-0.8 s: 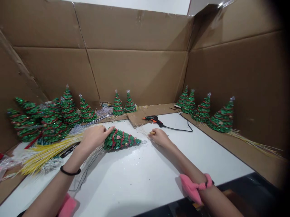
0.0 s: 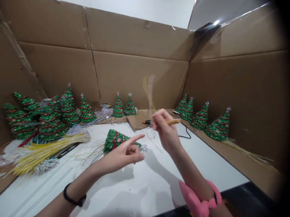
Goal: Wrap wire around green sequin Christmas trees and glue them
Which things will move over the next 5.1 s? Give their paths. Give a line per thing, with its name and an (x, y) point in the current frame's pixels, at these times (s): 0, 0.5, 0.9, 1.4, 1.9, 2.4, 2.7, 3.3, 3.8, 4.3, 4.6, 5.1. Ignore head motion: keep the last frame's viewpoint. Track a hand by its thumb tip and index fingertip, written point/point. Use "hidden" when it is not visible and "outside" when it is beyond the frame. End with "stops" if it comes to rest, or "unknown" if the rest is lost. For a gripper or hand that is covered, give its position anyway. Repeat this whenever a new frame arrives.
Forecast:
wooden-handled awl: (169, 122) (137, 132) (146, 132) (146, 132) (144, 135) (142, 135) (150, 132) (150, 131) (147, 138) (159, 127) (137, 153) (128, 154)
thin yellow and white wire strands: (150, 99) (121, 135) (110, 133) (103, 142) (103, 163) (114, 156) (110, 157) (133, 154) (126, 155) (140, 123) (149, 144) (132, 142)
left hand: (143, 153)/(145, 140) (131, 140)/(130, 144) (116, 135)/(119, 134) (118, 136)/(119, 133) (122, 138)/(120, 143) (124, 141)/(122, 145) (125, 139)/(123, 146) (131, 145)/(132, 140) (131, 140)/(133, 145) (112, 133)/(111, 140) (116, 139)/(114, 144) (119, 144)/(117, 149)
right hand: (155, 115)/(155, 120) (125, 132)/(127, 129) (136, 125)/(133, 135) (138, 125)/(140, 138) (132, 130)/(135, 141) (130, 130)/(126, 130) (139, 125)/(137, 121) (138, 126)/(134, 122) (138, 129)/(132, 124) (156, 119)/(155, 111) (140, 137)/(132, 130) (123, 144)/(115, 135)

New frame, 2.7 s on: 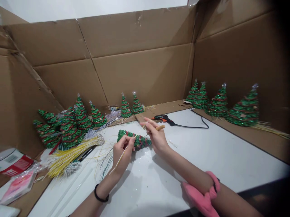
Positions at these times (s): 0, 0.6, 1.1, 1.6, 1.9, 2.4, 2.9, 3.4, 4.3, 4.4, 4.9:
green sequin Christmas tree with trailing wires: (136, 142) (136, 142) (136, 142) (136, 142) (136, 142) (136, 142) (136, 142) (136, 142) (127, 142) (126, 141) (128, 145)
wooden-handled awl: (159, 128) (158, 127) (156, 135) (168, 122) (146, 151) (138, 153) (139, 144) (138, 148) (140, 141) stops
thin yellow and white wire strands: (121, 157) (144, 152) (136, 154) (146, 120) (157, 140) (141, 140) (131, 140) (131, 143) (163, 147) (162, 147) (162, 142)
left hand: (134, 138)/(133, 146) (141, 144)/(142, 138) (139, 138)/(143, 143) (121, 134)/(121, 141) (125, 139)/(124, 144) (129, 143)/(128, 149) (128, 142)/(130, 140) (126, 140)/(126, 150) (118, 141)/(116, 146) (119, 140)/(119, 145) (124, 136)/(124, 144)
right hand: (146, 122)/(144, 119) (145, 124)/(140, 120) (145, 126)/(138, 123) (162, 113)/(160, 105) (148, 134)/(136, 129) (132, 143)/(123, 136) (133, 137)/(131, 140) (131, 140)/(132, 145) (134, 140)/(134, 142) (135, 140)/(134, 142) (139, 139)/(138, 141)

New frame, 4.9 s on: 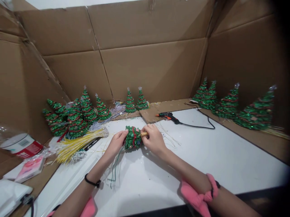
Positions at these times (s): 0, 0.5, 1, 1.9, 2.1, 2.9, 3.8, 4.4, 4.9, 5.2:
green sequin Christmas tree with trailing wires: (135, 138) (135, 137) (134, 136) (135, 139) (134, 140) (133, 141) (134, 141) (133, 141) (126, 144) (126, 144)
wooden-handled awl: (144, 134) (143, 139) (141, 141) (143, 139) (143, 141) (140, 143) (146, 143) (155, 136) (145, 142) (155, 136)
thin yellow and white wire strands: (167, 138) (163, 133) hidden hidden hidden hidden hidden (146, 140) (140, 143) (145, 141)
left hand: (130, 129)/(128, 137) (129, 132)/(128, 141) (128, 132)/(130, 135) (129, 134)/(132, 135) (134, 138)/(135, 134) (136, 141)/(138, 143) (135, 143)/(138, 143) (130, 144)/(137, 143) (131, 143)/(135, 145) (128, 144)/(134, 145)
right hand: (144, 134)/(143, 135) (142, 134)/(142, 137) (140, 135)/(141, 136) (145, 135)/(138, 130) (146, 137)/(140, 135) (144, 142)/(134, 134) (147, 140)/(145, 141) (152, 139)/(152, 141) (147, 142)/(144, 144) (150, 140)/(154, 142)

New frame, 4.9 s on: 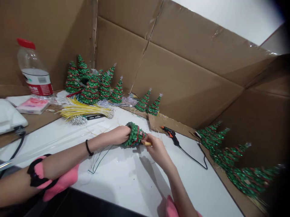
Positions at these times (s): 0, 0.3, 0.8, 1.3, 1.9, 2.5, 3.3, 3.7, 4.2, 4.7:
green sequin Christmas tree with trailing wires: (135, 136) (135, 136) (135, 136) (135, 135) (135, 135) (135, 133) (137, 141) (137, 141) (139, 143) (141, 146)
wooden-handled awl: (147, 143) (160, 144) (156, 144) (145, 143) (145, 141) (142, 140) (148, 140) (147, 141) (174, 136) (173, 135)
thin yellow and white wire strands: (141, 142) (147, 143) (145, 143) hidden hidden hidden hidden hidden (145, 145) (147, 150)
left hand: (134, 137)/(136, 140) (131, 136)/(135, 140) (127, 136)/(126, 140) (134, 139)/(136, 142) (128, 135)/(132, 138) (129, 134)/(130, 137) (141, 139)/(140, 139) (143, 139)/(144, 141) (141, 141)/(143, 139) (134, 146)/(140, 146)
right hand: (148, 145)/(145, 145) (153, 144)/(155, 148) (151, 144)/(151, 146) (145, 145)/(145, 145) (145, 143)/(145, 143) (142, 142)/(142, 141) (145, 133)/(147, 139) (145, 133)/(145, 139) (172, 132)/(176, 138) (173, 133)/(177, 133)

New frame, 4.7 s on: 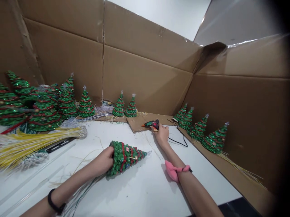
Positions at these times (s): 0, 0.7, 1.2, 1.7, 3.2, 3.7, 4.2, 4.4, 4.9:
green sequin Christmas tree with trailing wires: (125, 157) (123, 158) (123, 157) (123, 156) (122, 153) (120, 153) stops
wooden-handled awl: (155, 130) (155, 145) (155, 143) (155, 143) (146, 134) (138, 148) stops
black and orange hot glue gun: (153, 124) (142, 139) (141, 139) (141, 140) (147, 125) stops
left hand: (118, 160)/(125, 157) (119, 161)/(127, 157) (119, 162)/(124, 162) (120, 161)/(127, 159) (126, 150)/(127, 147) (121, 151)/(124, 150) stops
right hand: (154, 128)/(158, 126) (145, 143)/(145, 134) (146, 143)/(144, 135) (146, 143)/(144, 135) (138, 129)/(133, 130) (128, 144)/(128, 146) (128, 143)/(128, 147) stops

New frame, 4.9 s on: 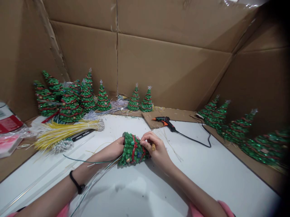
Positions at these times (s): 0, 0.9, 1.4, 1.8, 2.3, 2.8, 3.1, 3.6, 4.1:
wooden-handled awl: (153, 146) (149, 142) (147, 141) (147, 140) (149, 140) (176, 146) (182, 160) (180, 162) (178, 165)
left hand: (137, 149)/(139, 147) (140, 146)/(142, 145) (138, 144)/(142, 144) (139, 143)/(141, 144) (139, 145)/(141, 146) (138, 151)/(141, 145) stops
right hand: (142, 140)/(142, 144) (139, 140)/(138, 136) (139, 141)/(137, 139) (139, 141)/(137, 139) (142, 138)/(138, 139) (168, 133)/(161, 141) (170, 141)/(159, 148) (166, 147)/(156, 154) (162, 149)/(153, 155)

